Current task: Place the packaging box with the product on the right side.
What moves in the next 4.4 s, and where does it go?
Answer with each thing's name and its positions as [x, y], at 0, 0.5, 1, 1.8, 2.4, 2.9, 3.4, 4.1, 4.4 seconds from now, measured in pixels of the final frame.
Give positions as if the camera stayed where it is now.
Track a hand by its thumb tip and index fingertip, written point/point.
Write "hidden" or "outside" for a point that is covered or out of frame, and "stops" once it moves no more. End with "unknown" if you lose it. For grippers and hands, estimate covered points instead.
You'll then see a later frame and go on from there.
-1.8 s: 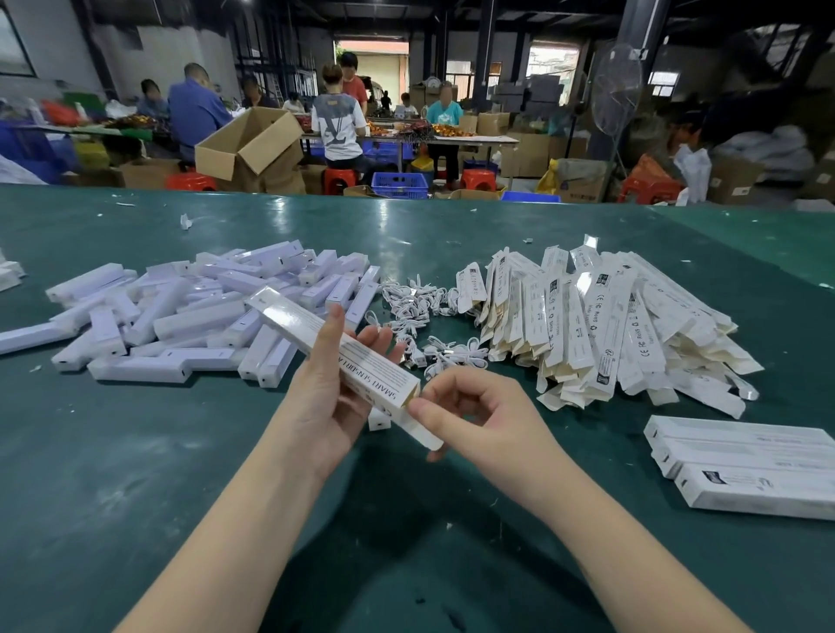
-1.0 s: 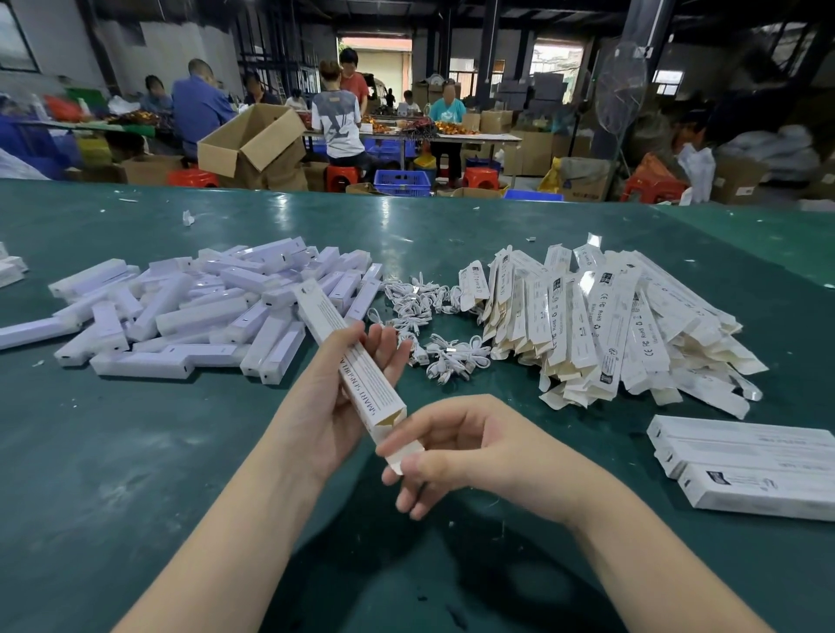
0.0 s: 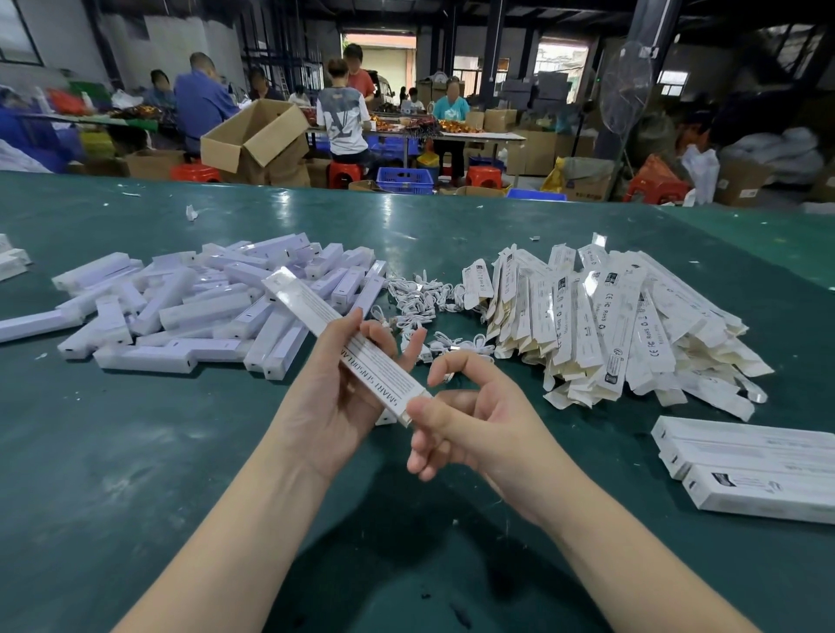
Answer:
white printed packaging box: [350, 347] [370, 354] [381, 377] [372, 348] [378, 362] [418, 388] [402, 374] [431, 394] [424, 388]
white plastic light bar: [386, 412] hidden hidden [452, 375] [533, 403] [602, 345] [561, 332] [547, 342] [530, 346]
left hand: [367, 306]/[360, 323] [392, 312]/[397, 337] [395, 392]/[352, 382] [434, 336]/[418, 341] [423, 348]/[398, 367] [432, 402]/[389, 397] [427, 385]/[391, 381] [451, 412]/[413, 408] [451, 403]/[421, 402]
right hand: [401, 410]/[426, 388] [381, 466]/[425, 366] [441, 376]/[445, 346] [428, 390]/[434, 377] [529, 322]/[534, 403] [604, 286]/[535, 317] [537, 309]/[566, 314] [524, 319]/[569, 289] [508, 326]/[584, 303]

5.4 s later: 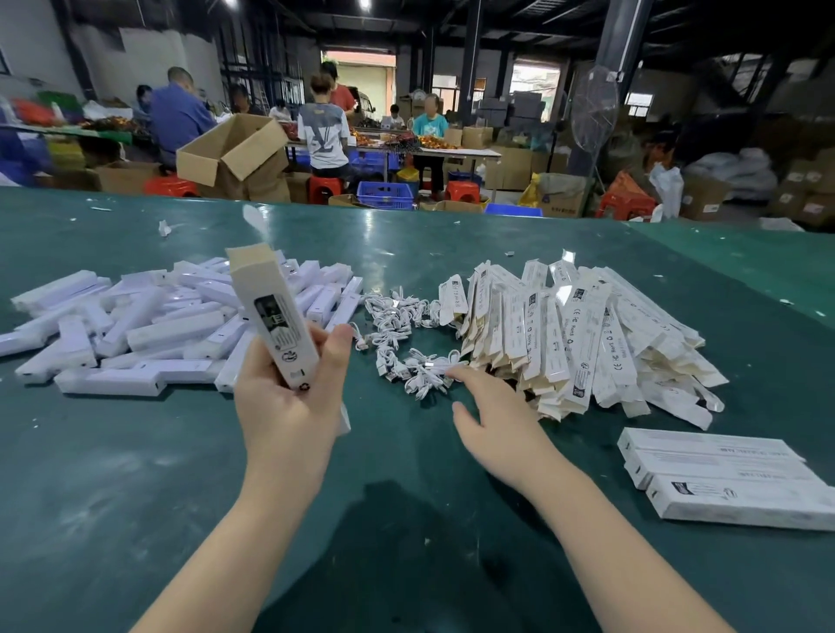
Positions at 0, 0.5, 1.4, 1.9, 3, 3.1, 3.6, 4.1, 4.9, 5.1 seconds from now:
white printed packaging box: [292, 339] [288, 335] [333, 383] [346, 366] [382, 394] [379, 391] [380, 392] [374, 390] [381, 391] [381, 389]
coiled white cable: hidden [448, 378] [396, 385] [431, 364] hidden hidden hidden hidden hidden hidden
left hand: [341, 325]/[323, 350] [334, 337]/[322, 361] [400, 385]/[379, 378] [397, 376]/[372, 374] [374, 418]/[373, 402] [374, 415]/[369, 400] [390, 403]/[377, 393] [380, 410]/[368, 396] [376, 415]/[377, 397] [380, 407]/[377, 397]
right hand: [454, 399]/[441, 363] [450, 377]/[448, 382] [387, 420]/[397, 359] [433, 369]/[440, 351] [450, 356]/[439, 369] [448, 354]/[429, 365] [446, 363]/[435, 355] [428, 372]/[441, 303] [450, 369]/[437, 323] [406, 382]/[429, 317]

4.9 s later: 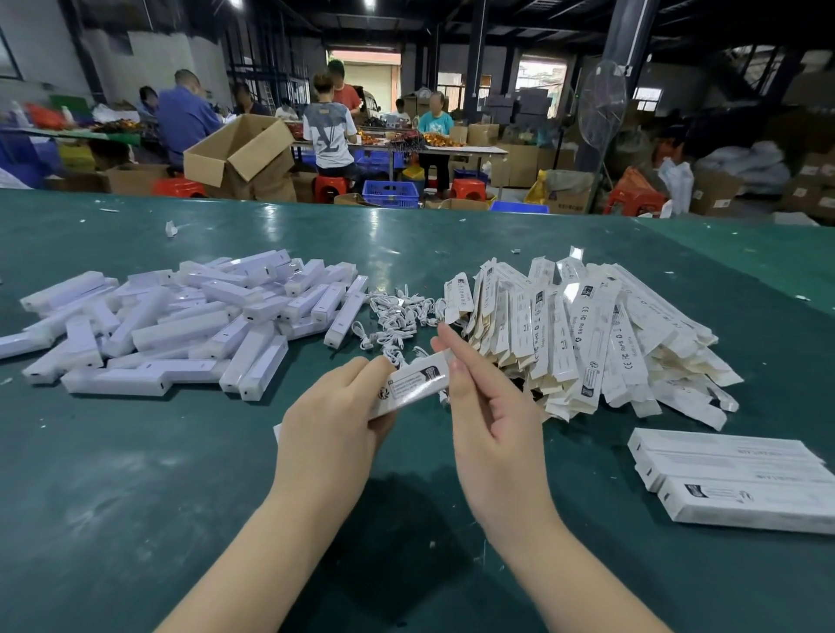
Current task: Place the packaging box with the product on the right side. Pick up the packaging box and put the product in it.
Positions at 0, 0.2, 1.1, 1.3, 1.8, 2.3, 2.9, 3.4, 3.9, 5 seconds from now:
white printed packaging box: [381, 395] [381, 393] [507, 347] [636, 350] [703, 390] [704, 432] stops
white printed packaging box: hidden hidden hidden hidden hidden hidden [593, 340] [475, 291] [325, 367] [336, 378]
left hand: [380, 417]/[380, 399] [383, 409]/[380, 398] [455, 425]/[445, 363] [453, 419]/[445, 355] [441, 416]/[446, 397] [392, 383]/[395, 398] [391, 395]/[399, 412] [442, 404]/[437, 370] [356, 337]/[362, 342] [338, 331]/[368, 356]
right hand: [454, 370]/[440, 324] [409, 384]/[433, 317] [434, 371]/[415, 342] [546, 325]/[563, 308] [646, 392]/[658, 353] [627, 428]/[630, 427] [558, 371]/[547, 405] [567, 319]/[573, 294] [399, 415]/[388, 406] [391, 421]/[403, 449]

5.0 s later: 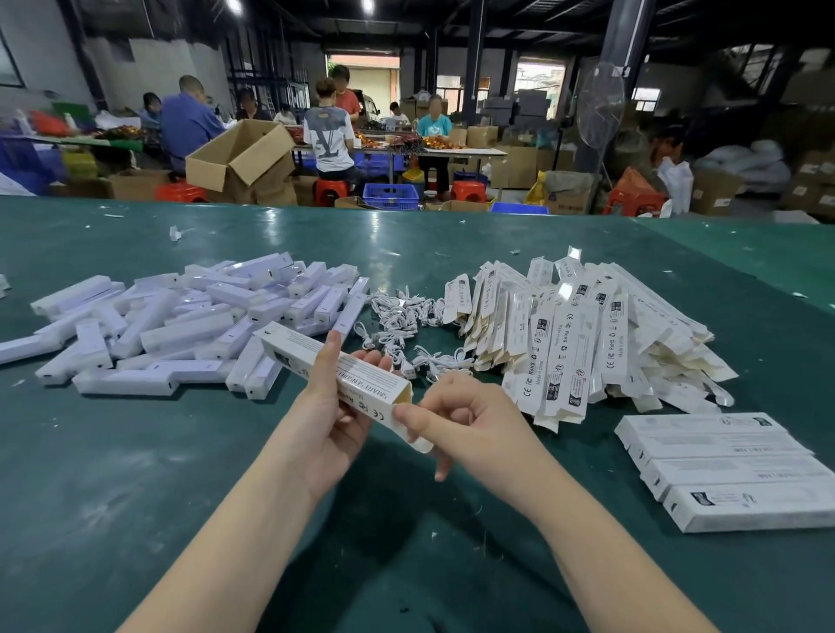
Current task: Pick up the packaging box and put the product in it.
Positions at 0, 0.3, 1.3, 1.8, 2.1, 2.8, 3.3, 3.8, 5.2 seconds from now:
white printed packaging box: [339, 373] [347, 373] [344, 368] [338, 363] [340, 359] [400, 362] [317, 353] [305, 350] [395, 370]
white plastic light bar: [267, 372] [267, 372] [267, 372] [267, 372] [267, 372] [267, 372] [273, 358] hidden [551, 320]
left hand: [341, 328]/[370, 353] [354, 335]/[386, 355] [349, 330]/[380, 347] [344, 328]/[376, 345] [348, 328]/[389, 335] [410, 350]/[436, 387] [309, 383]/[289, 390] [287, 385]/[278, 387] [381, 404]/[377, 381]
right hand: [392, 414]/[405, 441] [389, 421]/[390, 442] [397, 399]/[425, 378] [401, 397]/[397, 364] [407, 386]/[398, 364] [365, 444]/[391, 361] [386, 431]/[436, 328] [405, 411]/[431, 333] [560, 322]/[587, 299]

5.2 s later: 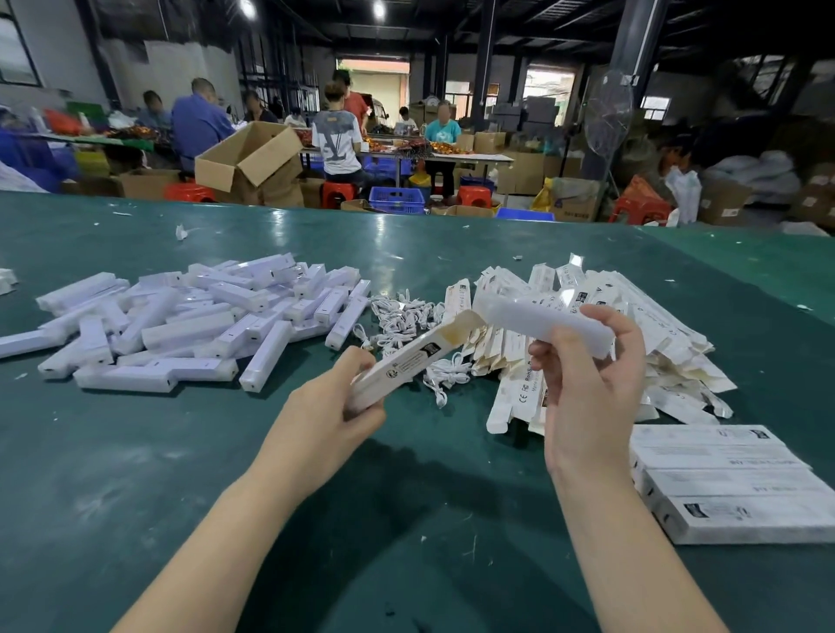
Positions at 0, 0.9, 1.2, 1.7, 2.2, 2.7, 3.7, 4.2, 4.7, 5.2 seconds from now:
white printed packaging box: [391, 372] [373, 378] [377, 390] [378, 394] [387, 391] [325, 345] [367, 374] [355, 377] [348, 372] [365, 374]
white plastic light bar: [544, 325] [508, 336] [509, 341] [504, 336] [468, 344] hidden hidden hidden hidden hidden
coiled white cable: hidden hidden hidden hidden hidden hidden [419, 400] [406, 405] [417, 371] [414, 394]
left hand: [376, 406]/[373, 383] [366, 390]/[347, 397] [369, 403]/[343, 410] [365, 415]/[351, 417] [382, 403]/[359, 409] [390, 369]/[355, 378] [426, 415]/[395, 413] [404, 413]/[394, 411] [397, 377]/[382, 394] [413, 394]/[409, 390]
right hand: [555, 328]/[583, 306] [530, 333]/[541, 295] [531, 332]/[542, 280] [521, 329]/[565, 305] [488, 339]/[489, 333] [455, 370]/[443, 340] [414, 388]/[414, 368] [403, 427]/[385, 377] [432, 376]/[432, 359] [429, 389]/[417, 370]

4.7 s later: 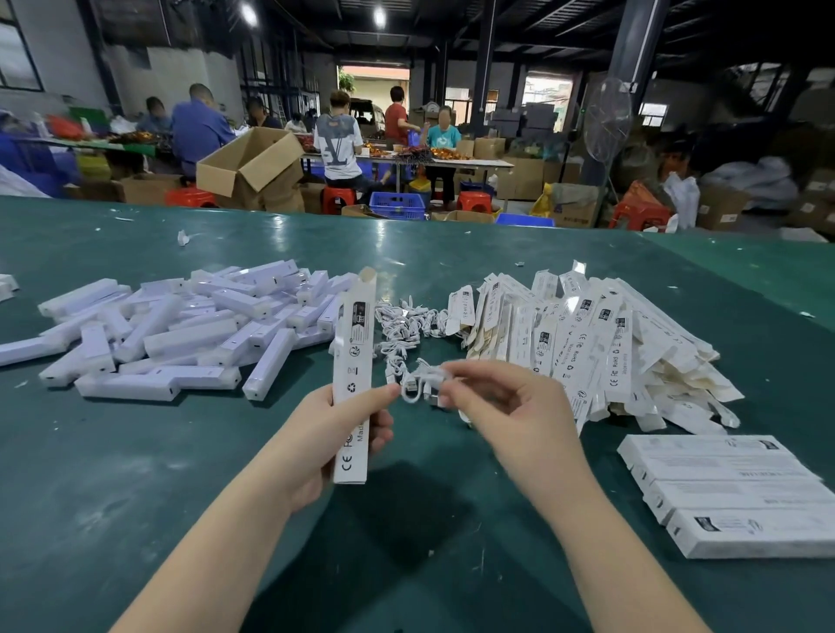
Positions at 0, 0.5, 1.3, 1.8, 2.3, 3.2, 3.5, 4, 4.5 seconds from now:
white printed packaging box: [354, 382] [370, 385] [364, 400] [367, 399] [399, 395] [398, 404] [396, 403] [402, 409] [396, 398]
coiled white cable: [424, 382] [420, 405] [423, 404] [424, 399] [502, 341] hidden hidden hidden hidden
left hand: [403, 388]/[388, 405] [419, 406]/[415, 401] [412, 408]/[424, 409] [413, 405]/[430, 406] [389, 404]/[365, 419] [394, 412]/[375, 418] [390, 413]/[371, 421] [394, 416]/[375, 425] [393, 411]/[367, 425]
right hand: [439, 388]/[439, 370] [436, 401]/[425, 382] [416, 431]/[415, 379] [415, 419]/[415, 385] [513, 339]/[518, 323] [472, 356]/[487, 364] [471, 353]/[458, 365] [477, 367]/[466, 361] [470, 361]/[442, 341]

